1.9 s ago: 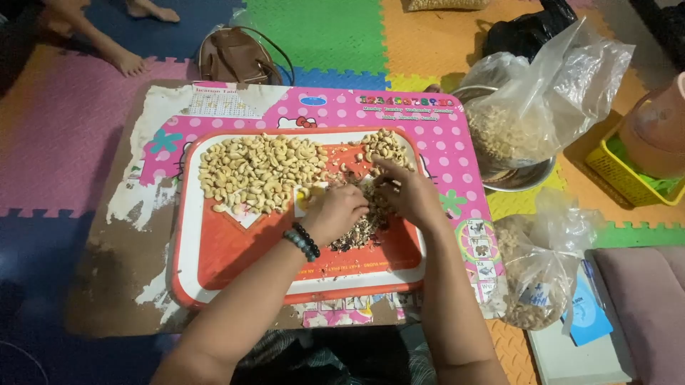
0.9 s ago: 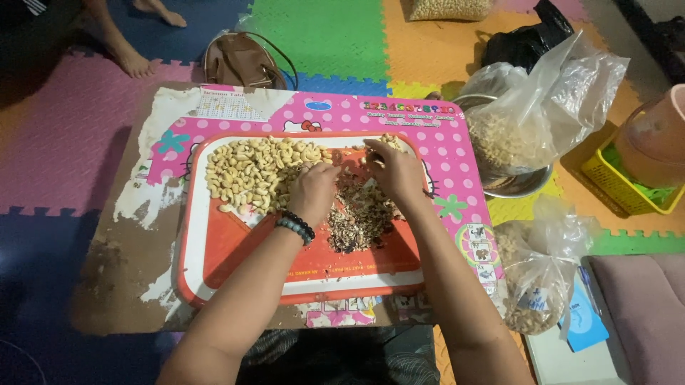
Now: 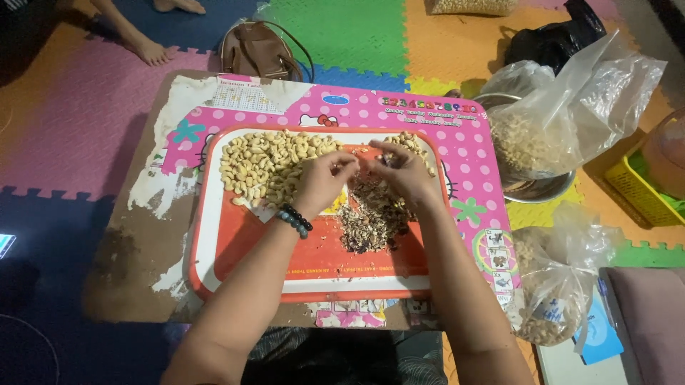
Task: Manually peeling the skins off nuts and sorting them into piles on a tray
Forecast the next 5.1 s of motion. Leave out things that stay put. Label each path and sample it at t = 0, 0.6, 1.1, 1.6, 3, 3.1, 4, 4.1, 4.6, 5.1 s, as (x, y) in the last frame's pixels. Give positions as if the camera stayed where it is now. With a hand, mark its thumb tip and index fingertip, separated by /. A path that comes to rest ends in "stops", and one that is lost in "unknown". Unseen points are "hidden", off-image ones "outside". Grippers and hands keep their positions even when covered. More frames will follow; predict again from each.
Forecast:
left hand: (353, 164)/(356, 160) (311, 146)/(317, 140) (360, 160)/(363, 153) (358, 158)/(363, 154) (364, 162)/(368, 165) stops
right hand: (366, 165)/(373, 144) (377, 145)/(378, 125) (364, 162)/(372, 122) (379, 174)/(375, 153) (385, 174)/(380, 160) (381, 173)/(380, 155) (379, 178)/(375, 164) stops

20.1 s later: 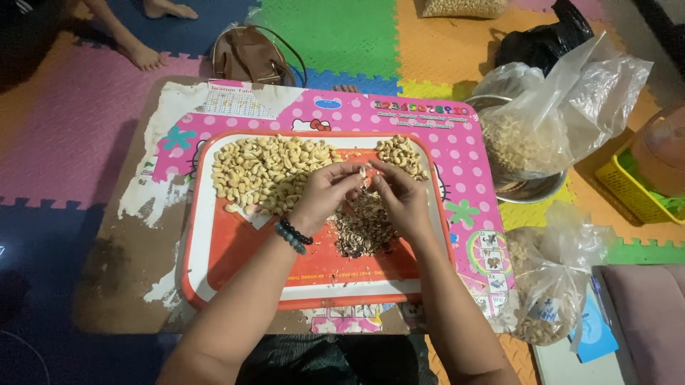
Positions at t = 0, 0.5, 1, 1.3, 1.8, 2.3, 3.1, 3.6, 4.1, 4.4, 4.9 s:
cashew nut: (363, 172) (362, 167) (345, 167) hidden hidden hidden hidden hidden hidden hidden hidden
small dark-handled peeling knife: hidden hidden hidden hidden (443, 182) (387, 166) hidden hidden hidden hidden hidden
left hand: (362, 178)/(362, 169) (362, 174)/(359, 163) (343, 170)/(344, 161) (332, 167)/(344, 161) (332, 172)/(353, 149) (356, 165)/(360, 162) (364, 172)/(361, 160) (360, 168)/(357, 148) (363, 171)/(357, 154) (364, 171)/(359, 158) (366, 172)/(361, 164)
right hand: (376, 177)/(373, 162) (380, 174)/(376, 161) (413, 161)/(416, 140) (399, 152)/(404, 125) (383, 162)/(378, 141) (362, 170)/(373, 139) (371, 173)/(371, 155) (370, 175)/(369, 152) (371, 174)/(368, 155) (371, 178)/(370, 159) (379, 173)/(372, 162)

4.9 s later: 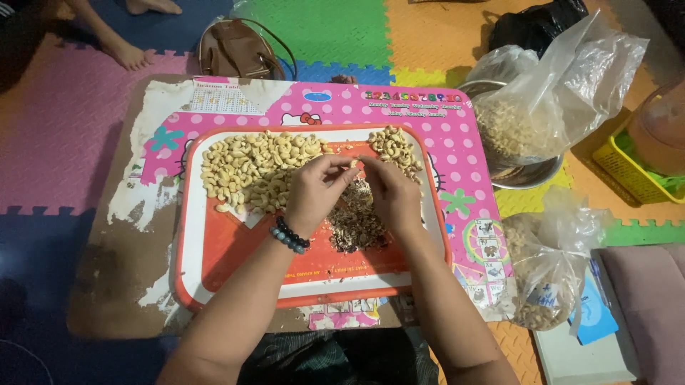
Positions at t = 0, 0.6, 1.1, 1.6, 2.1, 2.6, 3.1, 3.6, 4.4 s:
cashew nut: hidden hidden (346, 151) (354, 164) (346, 156) (351, 164) (350, 157) (351, 161) hidden
small dark-handled peeling knife: hidden hidden hidden (385, 163) (384, 165) (384, 169) hidden hidden (450, 174)
left hand: (357, 170)/(352, 161) (321, 162)/(322, 150) (341, 164)/(340, 146) (352, 162)/(350, 162) (341, 153)/(344, 152) (346, 160)/(350, 162) (349, 162)/(346, 158) (350, 164)/(347, 159) (326, 162)/(328, 155)
right hand: (370, 170)/(363, 159) (379, 170)/(381, 150) (348, 157)/(357, 132) (354, 166)/(371, 137) (364, 168)/(377, 132) (356, 170)/(374, 133) (359, 170)/(358, 149) (358, 169)/(355, 155) (392, 139)/(394, 110)

